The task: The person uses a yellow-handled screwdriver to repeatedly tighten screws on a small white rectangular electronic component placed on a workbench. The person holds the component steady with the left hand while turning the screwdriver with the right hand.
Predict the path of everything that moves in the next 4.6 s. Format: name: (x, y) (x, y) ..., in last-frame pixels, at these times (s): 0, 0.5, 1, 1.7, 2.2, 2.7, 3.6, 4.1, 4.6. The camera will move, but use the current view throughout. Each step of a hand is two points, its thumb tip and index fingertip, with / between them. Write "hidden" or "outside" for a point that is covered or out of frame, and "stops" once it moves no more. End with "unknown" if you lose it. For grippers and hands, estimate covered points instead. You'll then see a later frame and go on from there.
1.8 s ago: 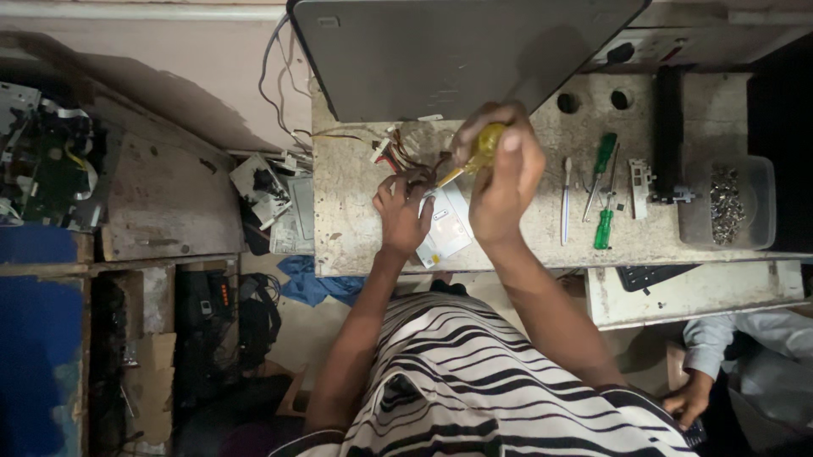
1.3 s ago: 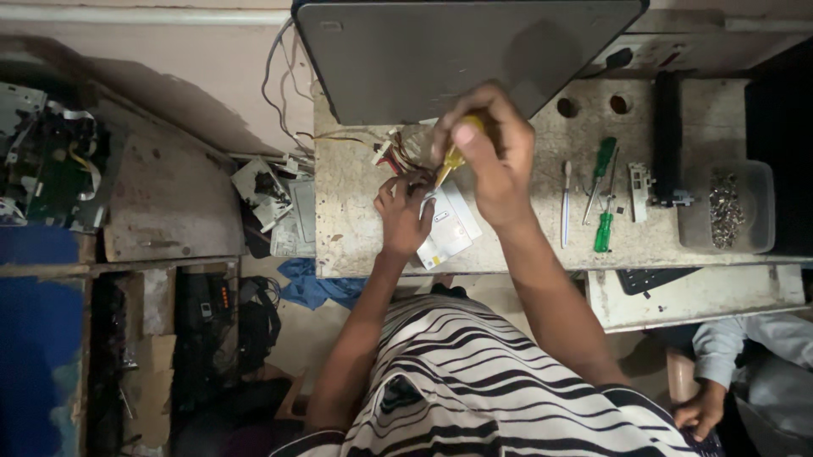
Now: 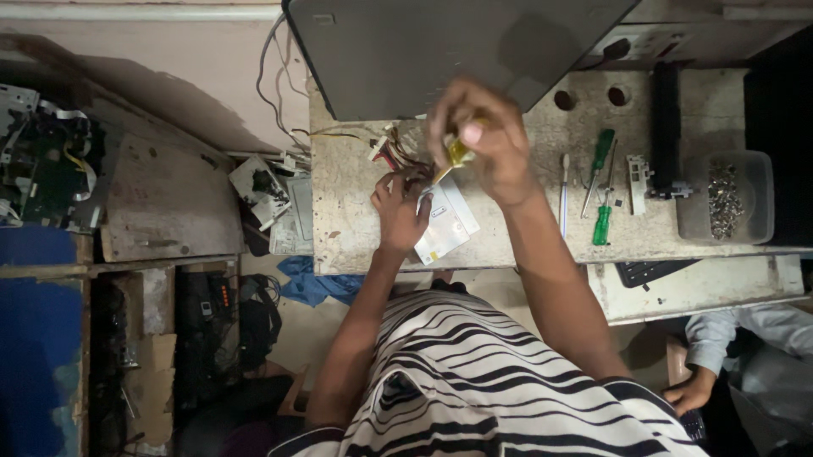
yellow-handled screwdriver: (457, 152) (467, 154) (452, 152) (472, 149) (529, 171) (601, 236) (599, 278) (596, 332) (569, 371)
left hand: (428, 200)/(426, 183) (429, 200)/(427, 182) (427, 198)/(429, 183) (427, 200)/(425, 180) (427, 199)/(425, 175) (422, 197)/(426, 172) (416, 190)/(418, 176) (400, 198)/(411, 182) (402, 197)/(406, 180)
right hand: (467, 129)/(451, 136) (484, 130)/(461, 155) (469, 119)/(452, 132) (506, 108)/(479, 116) (632, 132)/(565, 169) (738, 221)/(657, 248) (688, 261)/(633, 279) (628, 310)/(630, 303) (602, 322)/(595, 322)

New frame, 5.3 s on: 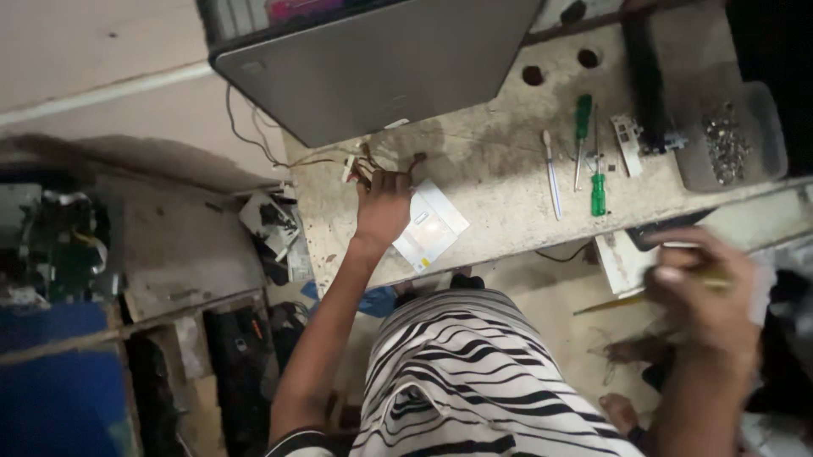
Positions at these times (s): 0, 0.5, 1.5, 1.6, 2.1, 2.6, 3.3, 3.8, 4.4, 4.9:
yellow-handled screwdriver: (648, 294) (596, 275) (579, 350) (578, 352) (574, 350) (580, 344) (664, 208) (512, 175) (494, 173) (484, 180)
left hand: (409, 192)/(402, 180) (402, 198)/(411, 185) (405, 150)/(411, 139) (410, 146)/(415, 131) (421, 139)/(416, 137) (419, 139)/(417, 137) (381, 184)/(378, 170) (419, 211)/(395, 196) (419, 210)/(399, 194) (413, 206)/(404, 193)
right hand: (664, 265)/(661, 257) (601, 237)/(604, 243) (559, 290)/(559, 298) (561, 293)/(560, 299) (560, 293)/(558, 299) (564, 288)/(563, 293) outside/(764, 198) (611, 124)/(571, 152) (580, 120)/(552, 149) (564, 135)/(543, 157)

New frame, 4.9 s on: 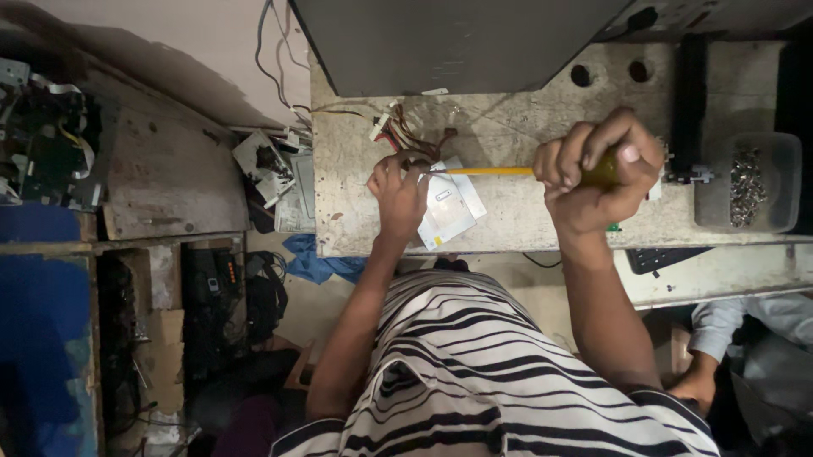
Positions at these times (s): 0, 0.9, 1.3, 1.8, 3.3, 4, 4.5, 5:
yellow-handled screwdriver: (531, 171) (511, 172) (465, 145) (459, 129) (449, 122) (451, 127) (456, 143) (454, 140)
right hand: (631, 143)/(596, 161) (597, 150)/(569, 169) (482, 111)/(472, 133) (469, 83)/(460, 96) (463, 68)/(459, 106) (463, 88)/(455, 113) (475, 103)/(481, 135) (457, 102)/(446, 122)

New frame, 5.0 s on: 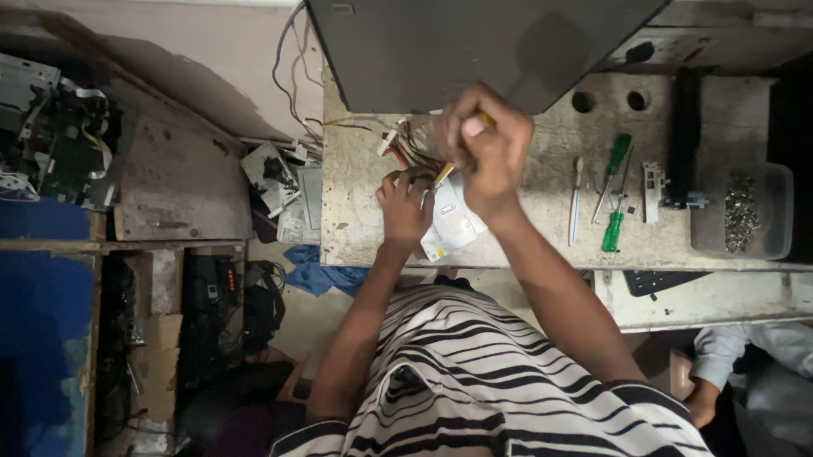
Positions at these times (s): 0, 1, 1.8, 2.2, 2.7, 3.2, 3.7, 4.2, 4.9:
yellow-handled screwdriver: (460, 154) (451, 149) (461, 153) (439, 153) (448, 147) (456, 148) (466, 156) (448, 140) (445, 140)
right hand: (464, 119)/(453, 137) (454, 115)/(446, 119) (475, 115)/(460, 142) (439, 135)/(436, 130) (450, 104)/(445, 129) (461, 131)/(452, 142) (478, 121)/(460, 138) (466, 109)/(450, 113) (456, 109)/(438, 123)

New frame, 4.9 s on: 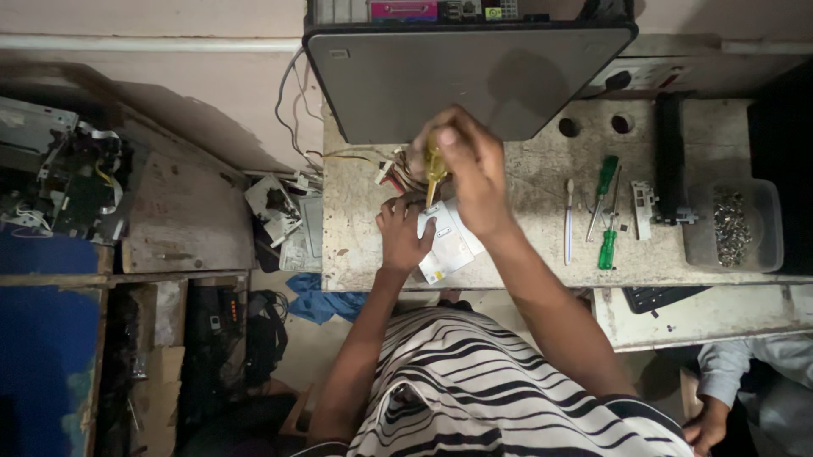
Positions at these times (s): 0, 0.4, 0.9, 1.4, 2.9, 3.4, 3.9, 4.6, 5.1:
yellow-handled screwdriver: (436, 166) (443, 189) (448, 183) (436, 173) (457, 169) (451, 169) (450, 177) (457, 174) (453, 182)
right hand: (445, 138)/(429, 151) (444, 156)/(444, 184) (461, 151)/(435, 165) (440, 138)/(430, 139) (475, 134)/(454, 155) (461, 139)/(449, 143) (459, 152)/(446, 166) (468, 140)/(452, 158) (466, 155)/(445, 191)

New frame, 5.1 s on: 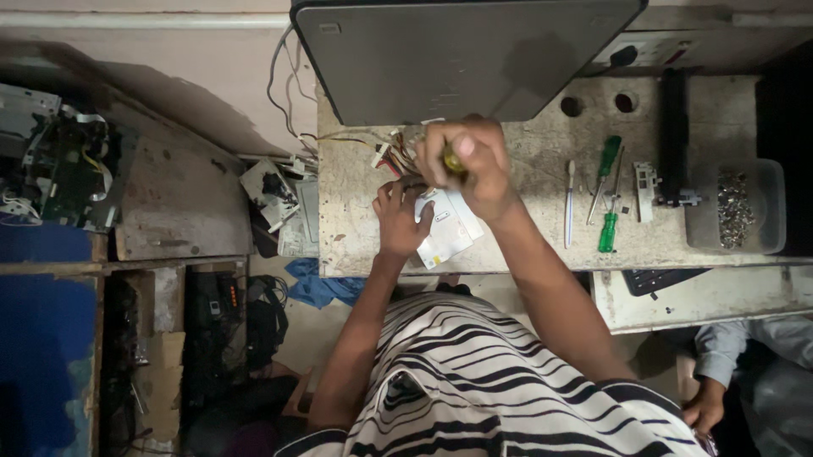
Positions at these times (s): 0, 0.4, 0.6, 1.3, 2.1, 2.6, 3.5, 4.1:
yellow-handled screwdriver: (451, 165) (440, 157) (425, 161) (453, 160) (448, 169) (467, 156) (460, 162) (447, 155)
right hand: (465, 136)/(444, 175) (459, 131)/(435, 146) (437, 133)/(427, 169) (472, 129)/(452, 168) (473, 155)/(453, 182) (508, 123)/(480, 157) (517, 133)/(473, 165) (478, 130)/(448, 154)

